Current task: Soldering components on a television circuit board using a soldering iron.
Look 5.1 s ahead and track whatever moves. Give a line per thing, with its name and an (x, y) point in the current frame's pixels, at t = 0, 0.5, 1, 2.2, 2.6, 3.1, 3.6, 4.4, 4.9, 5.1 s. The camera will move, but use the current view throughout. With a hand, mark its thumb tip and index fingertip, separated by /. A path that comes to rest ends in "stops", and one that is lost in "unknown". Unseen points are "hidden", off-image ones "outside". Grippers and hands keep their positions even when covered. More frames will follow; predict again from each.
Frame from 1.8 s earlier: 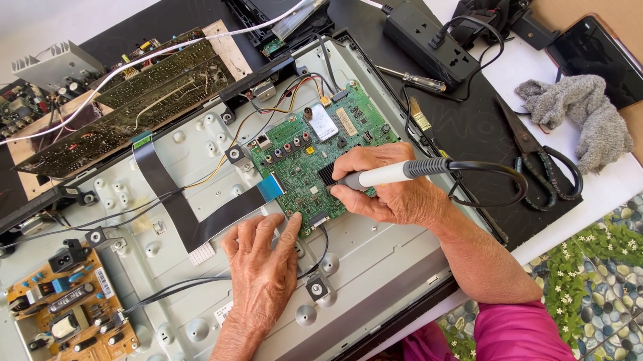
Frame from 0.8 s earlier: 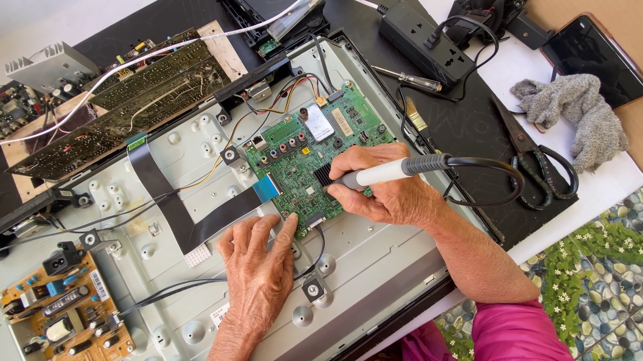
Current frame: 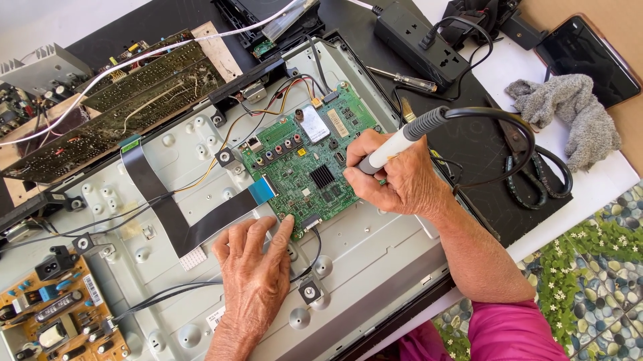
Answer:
white and grey soldering iron: (390, 148) (389, 149) (389, 149) (395, 144) (391, 145) (394, 144) (404, 139) (399, 135) (401, 132) (404, 131)
right hand: (349, 169)/(354, 170) (350, 170)/(354, 169) (350, 172)/(354, 170) (353, 169)/(357, 168) (351, 170)/(357, 168) (352, 167)/(358, 166) (356, 159)/(361, 158) (353, 156)/(358, 155) (358, 152)/(362, 154) (357, 152)/(362, 154)

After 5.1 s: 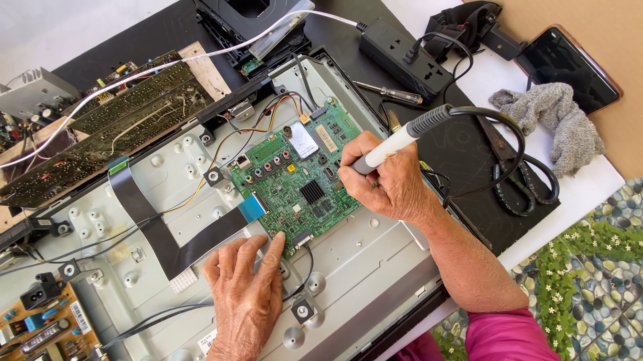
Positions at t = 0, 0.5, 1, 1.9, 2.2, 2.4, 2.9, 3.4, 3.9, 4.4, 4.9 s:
white and grey soldering iron: (389, 146) (390, 146) (368, 153) (359, 165) (444, 135) (431, 130) (408, 135) (395, 146) (395, 142) (398, 146) (405, 127)
right hand: (344, 168)/(349, 170) (346, 166)/(351, 170) (329, 172)/(342, 169) (327, 175)/(343, 174) (373, 144)/(374, 148) (365, 146)/(368, 150) (355, 149)/(361, 154) (353, 153)/(358, 158) (351, 152)/(357, 159) (352, 155)/(356, 157) (360, 144)/(364, 150)

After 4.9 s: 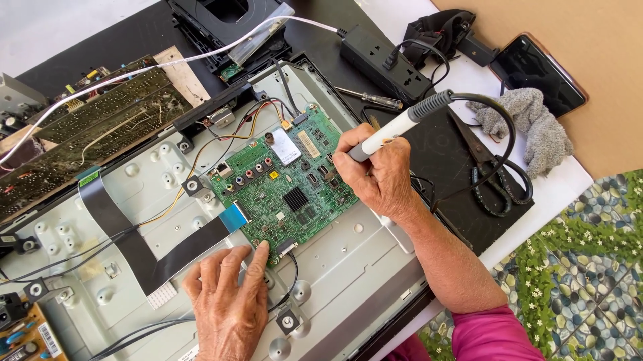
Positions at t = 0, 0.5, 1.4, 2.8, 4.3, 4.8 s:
white and grey soldering iron: (386, 133) (388, 127) (388, 134) (387, 141) (375, 189) (359, 171)
right hand: (342, 151)/(345, 157) (343, 148)/(344, 154) (346, 153)/(347, 159) (343, 157)/(343, 162) (323, 184)/(325, 182) (316, 177)/(323, 165)

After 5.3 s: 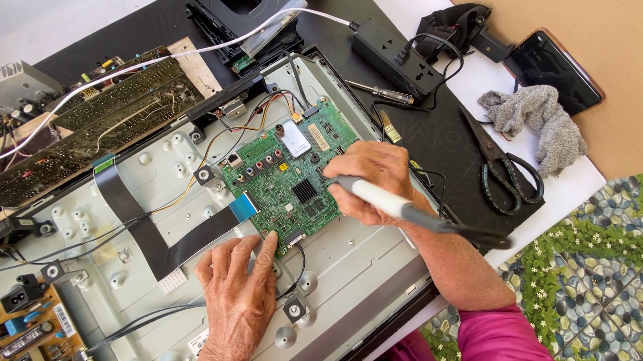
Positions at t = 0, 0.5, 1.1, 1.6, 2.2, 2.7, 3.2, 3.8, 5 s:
white and grey soldering iron: (379, 198) (381, 179) (396, 175) (389, 171) (394, 154) (396, 152) (394, 158) (397, 154) (419, 159)
right hand: (334, 179)/(332, 173) (335, 174)/(331, 166) (342, 173)/(341, 162) (340, 173)/(338, 163) (344, 167)/(340, 160) (343, 164)/(339, 157) (343, 164)/(340, 158) (345, 162)/(342, 156) (355, 159)/(352, 153)

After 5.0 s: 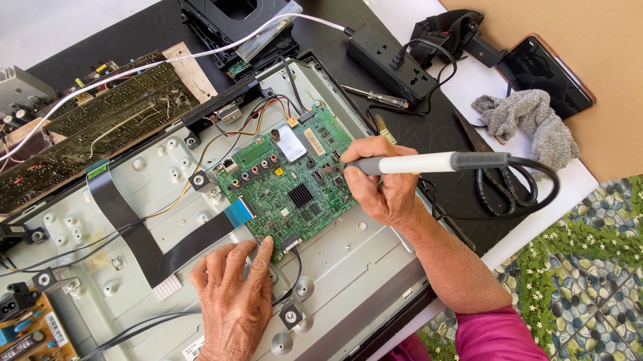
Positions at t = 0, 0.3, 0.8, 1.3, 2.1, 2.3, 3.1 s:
white and grey soldering iron: (414, 163) (414, 147) (401, 141) (423, 154) (440, 174) (409, 163) (403, 161)
right hand: (351, 164)/(348, 157) (357, 153)/(353, 150) (352, 150)/(349, 150) (358, 154)/(355, 148) (358, 165)/(355, 158) (346, 164)/(344, 158) (344, 166)/(340, 161)

